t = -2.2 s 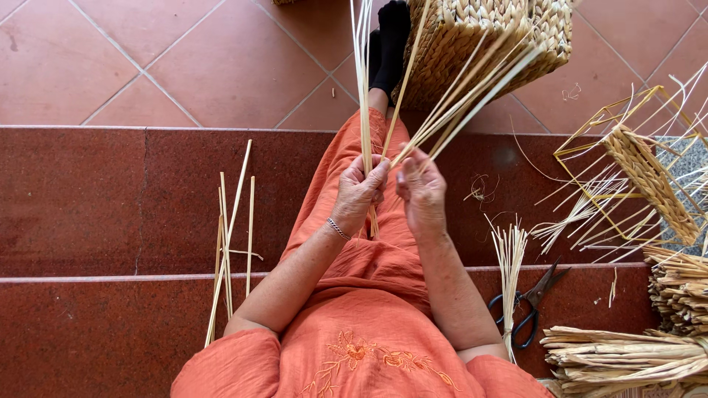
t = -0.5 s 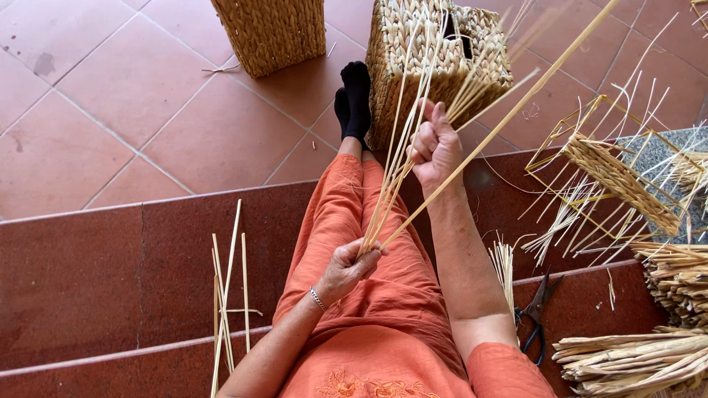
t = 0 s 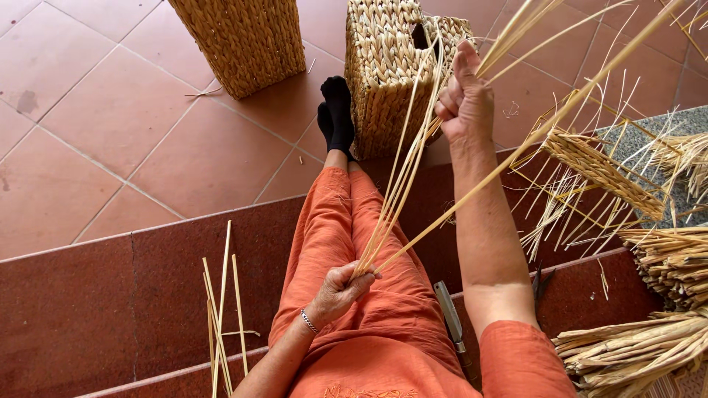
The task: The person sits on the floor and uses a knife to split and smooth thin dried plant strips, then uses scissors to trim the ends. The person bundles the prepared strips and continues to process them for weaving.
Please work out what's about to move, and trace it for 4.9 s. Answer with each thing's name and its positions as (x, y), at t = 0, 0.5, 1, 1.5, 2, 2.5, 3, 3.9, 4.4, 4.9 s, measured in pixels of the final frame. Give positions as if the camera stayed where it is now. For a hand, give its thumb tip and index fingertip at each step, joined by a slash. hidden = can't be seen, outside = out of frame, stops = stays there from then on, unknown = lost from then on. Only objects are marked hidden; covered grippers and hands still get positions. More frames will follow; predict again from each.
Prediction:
bunch of pale thin strips: (396, 193) (386, 184) (358, 187) (302, 186) (326, 197) (300, 200) (254, 193) (109, 328) outside (143, 380)
bunch of tan strips: (492, 57) (509, 55) (536, 75) (525, 130) (391, 171) (469, 164) (449, 169) (414, 171) (360, 168) (348, 154)
left hand: (373, 279)/(380, 278) (353, 260)/(369, 268) (326, 251)/(346, 262) (316, 230)/(321, 228) (341, 221)/(348, 216) (314, 218)/(327, 215) (256, 219)/(268, 210) (113, 354)/(111, 347) outside (168, 380)/(168, 366)
right hand: (461, 52)/(460, 39) (484, 57)/(477, 59) (507, 57)/(504, 68) (506, 123)/(495, 122) (373, 204)/(366, 199) (445, 176)/(434, 180) (426, 182)/(415, 183) (404, 166)/(392, 171) (351, 166)/(348, 170) (333, 183)/(327, 181)

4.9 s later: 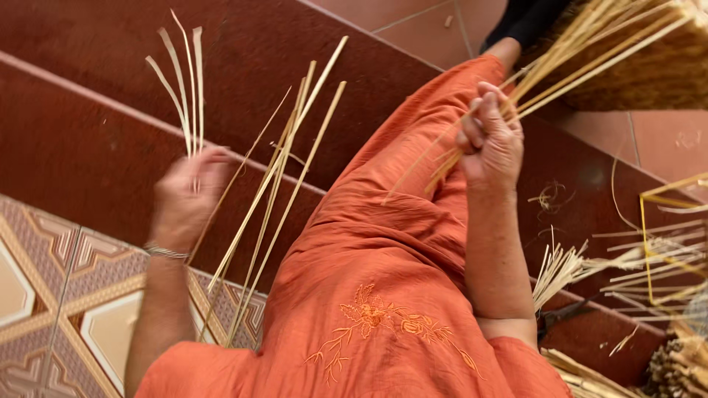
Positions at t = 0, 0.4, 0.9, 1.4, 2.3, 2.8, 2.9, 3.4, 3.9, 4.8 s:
bunch of tan strips: (542, 77) (542, 122) (524, 146) (497, 142) (484, 162) (528, 159) (552, 151) (567, 155) (588, 134) (581, 68)
left hand: (218, 169)/(221, 156) (431, 190)/(433, 184) (444, 188)/(445, 175) (452, 192)/(448, 191) (406, 193)/(406, 193) (394, 175)/(399, 167) (393, 142)/(412, 144) (403, 119)/(442, 124) (413, 122)/(445, 123) (508, 160)/(517, 112)
right hand: (493, 97)/(486, 89) (498, 133)/(485, 122) (496, 146)/(464, 133) (486, 147)/(454, 130) (463, 165)/(451, 149) (506, 156)/(500, 143) (523, 152)/(519, 136) (494, 153)/(490, 139) (478, 156)/(464, 145) (459, 143)/(469, 121)

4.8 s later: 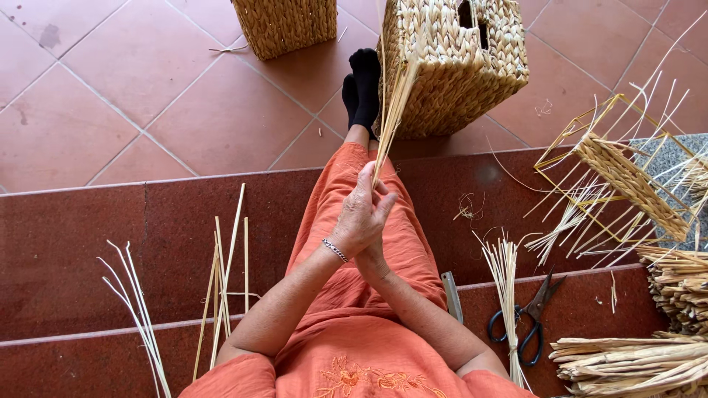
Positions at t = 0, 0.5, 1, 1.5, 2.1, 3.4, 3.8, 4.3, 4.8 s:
bunch of tan strips: (393, 116) (390, 142) (412, 165) (396, 170) (411, 209) (373, 210) (394, 215) (403, 210) (393, 206)
tied bundle of pale strips: (506, 296) (506, 296) (506, 296) (506, 296) (506, 296) (510, 329) (485, 352) (489, 338) (489, 338)
large black scissors: (531, 313) (531, 313) (531, 313) (531, 313) (531, 313) (531, 313) (531, 313) (528, 328) (534, 331)
left hand: (395, 196)/(377, 162) (366, 189)/(378, 190) (369, 213)/(382, 218) (358, 212)/(372, 213) (377, 237)/(388, 236) (342, 243)/(349, 241) (347, 248)/(353, 244) (350, 240)/(356, 240) (352, 231)/(357, 232)
right hand: (352, 204)/(354, 185) (379, 209)/(383, 186) (401, 190)/(404, 194) (448, 224)/(469, 201) (411, 221)/(410, 200) (496, 338)/(507, 345) (463, 346)/(476, 349) (483, 334)/(519, 329) (514, 334)/(539, 329)

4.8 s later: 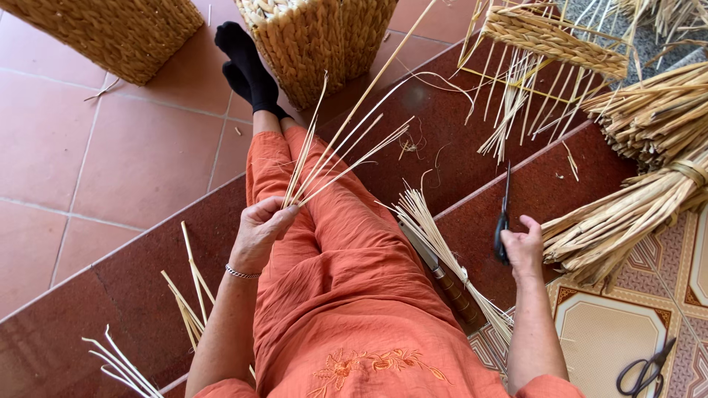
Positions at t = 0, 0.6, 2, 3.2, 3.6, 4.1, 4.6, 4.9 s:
bunch of tan strips: (321, 166) (321, 168) (331, 172) (296, 149) (297, 149) (306, 160) stops
large black scissors: (504, 219) (462, 187) (478, 141) (419, 190) (394, 205) (394, 181) (392, 183) (460, 165)
left hand: (292, 209)/(298, 207) (290, 210)/(296, 206) (298, 215)/(304, 209) (282, 190)/(290, 187) (288, 191)/(294, 186) (299, 198)/(309, 197) (305, 200)/(318, 199) (301, 198)/(312, 198)
right hand: (495, 228)/(518, 211) (487, 209)/(446, 170) (482, 174)/(466, 130) (442, 212)/(425, 175) (416, 221)/(391, 190) (387, 214)/(412, 160) (387, 214)/(406, 167) (450, 187)/(465, 157)

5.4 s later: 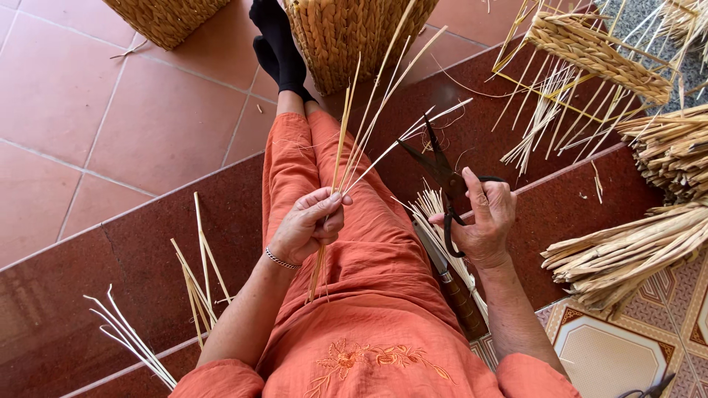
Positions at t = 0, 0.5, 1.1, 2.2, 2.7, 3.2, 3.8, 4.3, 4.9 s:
bunch of tan strips: (352, 160) (355, 166) (359, 171) (360, 179) (309, 175) (280, 150) (423, 217) (452, 241) (452, 241)
large black scissors: (450, 186) (438, 188) (435, 193) (440, 197) (516, 214) (549, 247) (521, 254) (518, 303) (531, 264)
left hand: (334, 195)/(346, 202) (339, 199)/(348, 208) (340, 204)/(351, 213) (341, 207)/(349, 219) (302, 199)/(320, 204) (281, 149)/(287, 152) (445, 255)/(453, 253) (451, 299)/(455, 296) (316, 225)/(323, 220)
right hand: (426, 218)/(463, 171) (423, 225)/(455, 176) (417, 223)/(445, 179) (423, 228)/(448, 182) (491, 228)/(527, 211) (519, 253)/(552, 242) (469, 269)/(491, 249) (484, 317)/(502, 300) (497, 279)/(522, 266)

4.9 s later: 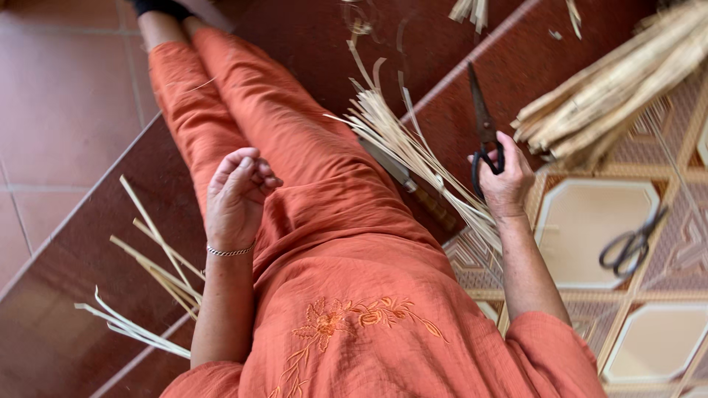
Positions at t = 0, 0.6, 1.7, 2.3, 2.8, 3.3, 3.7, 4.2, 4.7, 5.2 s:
bunch of pale thin strips: (133, 329) (133, 329) (133, 329) (177, 330) (215, 375) (181, 367) stops
large black scissors: (486, 133) (424, 126) (359, 118) (359, 118) (359, 118) (359, 118) (359, 118) (359, 118) (359, 118) hidden
wooden-handled knife: (412, 187) (412, 187) (414, 95) (295, 65) (223, 92) (210, 110) (205, 128) (189, 190) (186, 139) (284, 24)
single tan strip: hidden (161, 311) (161, 311) (161, 311) (161, 311) (163, 292) (150, 311) (64, 329) (80, 328) (136, 380)
left hand: (247, 161)/(253, 152) (126, 263)/(123, 260) (212, 207)/(209, 202) (213, 317)/(205, 329) (238, 381)/(237, 383) (173, 249)/(176, 252) (166, 270)/(172, 267) (140, 214)/(123, 206) (160, 201)/(159, 199) (145, 348)/(144, 350)
right hand: (473, 153)/(498, 132) (473, 124)/(485, 102) (425, 119)/(431, 103) (312, 84)/(325, 84) (231, 84)/(236, 97) (215, 117)/(225, 109) (186, 99)/(191, 126) (183, 197)/(134, 147) (182, 143)/(152, 124) outside

